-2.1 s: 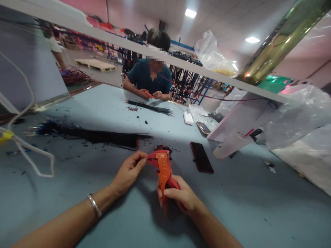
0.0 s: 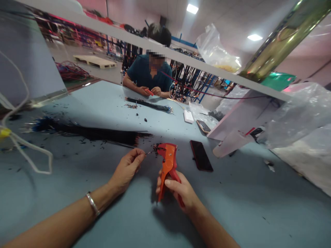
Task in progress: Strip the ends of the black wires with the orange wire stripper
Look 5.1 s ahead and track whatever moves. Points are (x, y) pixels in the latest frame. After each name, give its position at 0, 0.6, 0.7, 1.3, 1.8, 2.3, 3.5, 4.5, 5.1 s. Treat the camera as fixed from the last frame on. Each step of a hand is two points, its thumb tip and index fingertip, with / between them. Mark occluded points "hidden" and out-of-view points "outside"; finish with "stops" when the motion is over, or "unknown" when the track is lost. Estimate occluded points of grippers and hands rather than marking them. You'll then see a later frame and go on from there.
orange wire stripper: (169, 165) (167, 167) (166, 168) (157, 175) (158, 174) (159, 173) (176, 160) (164, 169) (164, 169)
single black wire: (145, 154) (149, 161) (150, 161) hidden hidden hidden (151, 156) hidden (145, 154)
left hand: (146, 154)/(144, 158) (150, 159)/(148, 165) (151, 161)/(149, 166) (155, 174)/(149, 177) (157, 173)/(151, 177) (156, 168)/(149, 177) (149, 159)/(150, 156) unknown
right hand: (166, 181)/(162, 175) (163, 187)/(160, 178) (164, 187)/(160, 177) (165, 186)/(161, 167) (166, 185)/(162, 175) (164, 184)/(162, 177) (179, 171)/(170, 164) (167, 185)/(158, 177) (167, 184)/(158, 177)

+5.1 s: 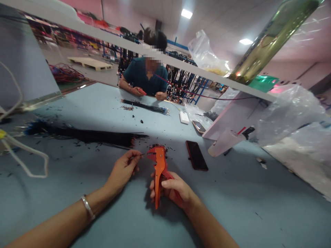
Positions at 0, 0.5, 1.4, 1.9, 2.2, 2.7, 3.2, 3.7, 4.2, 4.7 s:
left hand: (143, 155)/(142, 157) (142, 157)/(142, 157) (144, 158)/(145, 160) (144, 158)/(144, 160) (143, 158)/(143, 160) (144, 158)/(143, 161) (143, 158)/(144, 160) (142, 159)/(142, 164) stops
right hand: (162, 184)/(154, 177) (162, 188)/(154, 180) (158, 190)/(152, 185) (158, 190)/(153, 185) (157, 187)/(154, 184) (156, 187)/(155, 187) (156, 187)/(155, 187) (155, 187)/(155, 187) (154, 187)/(156, 189) (157, 183)/(158, 185)

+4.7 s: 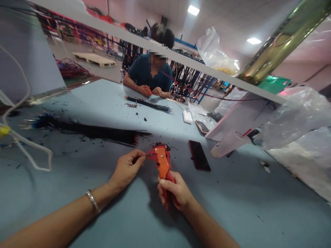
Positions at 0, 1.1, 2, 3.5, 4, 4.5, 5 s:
orange wire stripper: (163, 168) (164, 168) (156, 174) (170, 161) (170, 162) (166, 163) (166, 163)
single black wire: (145, 156) (151, 159) hidden (152, 161) (148, 154) (145, 154) (145, 157)
left hand: (146, 156)/(145, 160) (152, 160)/(150, 166) (152, 172)/(149, 177) (153, 160)/(151, 165) (148, 156)/(148, 155) (144, 154)/(145, 153) (145, 157)/(147, 158)
right hand: (160, 181)/(161, 183) (163, 186)/(160, 174) (163, 186)/(160, 168) (167, 176)/(165, 172) (173, 174)/(165, 166) (165, 181)/(159, 171) (167, 180)/(160, 170)

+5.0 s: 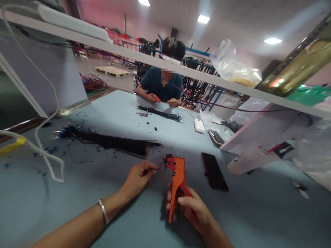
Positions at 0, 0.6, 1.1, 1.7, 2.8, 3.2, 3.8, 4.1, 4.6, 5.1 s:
single black wire: (156, 169) (156, 169) (156, 170) (156, 171) (158, 172) (159, 169) (158, 166) (157, 167) (158, 166) (156, 160)
left hand: (156, 170)/(158, 171) (156, 169)/(158, 171) (156, 170)/(157, 172) (155, 172)/(158, 173) (157, 173)/(161, 173) (157, 171)/(161, 172) (156, 169)/(161, 167) (157, 169)/(160, 167) (155, 169)/(158, 168) (154, 163)/(156, 161)
right hand: (179, 200)/(171, 186) (178, 198)/(171, 185) (182, 197)/(173, 183) (185, 203)/(173, 186) (187, 203)/(173, 188) (184, 203)/(171, 188) (185, 206)/(170, 187) (183, 197)/(171, 184) stops

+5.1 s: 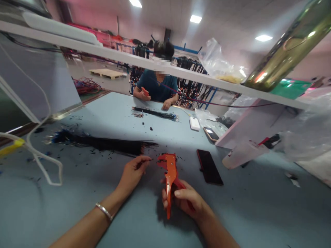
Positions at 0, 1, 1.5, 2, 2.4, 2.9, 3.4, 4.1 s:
orange wire stripper: (171, 175) (169, 181) (167, 184) (170, 182) (169, 182) (169, 182) (167, 182) (169, 180)
single black wire: (151, 160) (153, 165) stops
left hand: (149, 162)/(151, 160) (152, 166)/(155, 166) (152, 167)/(155, 169) (152, 167)/(151, 173) (152, 167)/(150, 174) (152, 166)/(152, 172) (150, 166)/(152, 169) (152, 166)/(153, 168)
right hand: (175, 193)/(164, 183) (172, 201)/(162, 190) (169, 203)/(160, 196) (169, 200)/(164, 195) (169, 199)/(163, 195) (167, 199)/(164, 197) (163, 198)/(163, 197) (164, 194)/(166, 196)

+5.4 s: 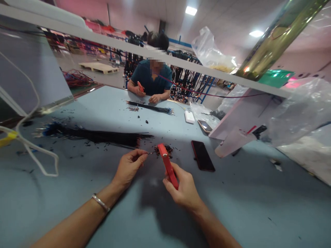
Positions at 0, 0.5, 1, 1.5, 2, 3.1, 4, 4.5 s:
orange wire stripper: (168, 165) (157, 176) (157, 173) (158, 171) (157, 169) (166, 166) (169, 163) (167, 163)
single black wire: (148, 154) hidden hidden hidden hidden (152, 160) (91, 146) (20, 152)
left hand: (148, 155)/(147, 155) (151, 160)/(149, 159) (157, 166)/(155, 166) (158, 168)/(158, 170) (157, 165)/(151, 173) (153, 161)/(152, 159) (89, 145)/(92, 145) (19, 146)/(14, 148)
right hand: (166, 180)/(164, 169) (164, 183)/(161, 164) (165, 180)/(163, 162) (165, 179)/(163, 163) (164, 176)/(162, 167) (169, 179)/(160, 174) (170, 174)/(160, 170) (170, 174)/(161, 170)

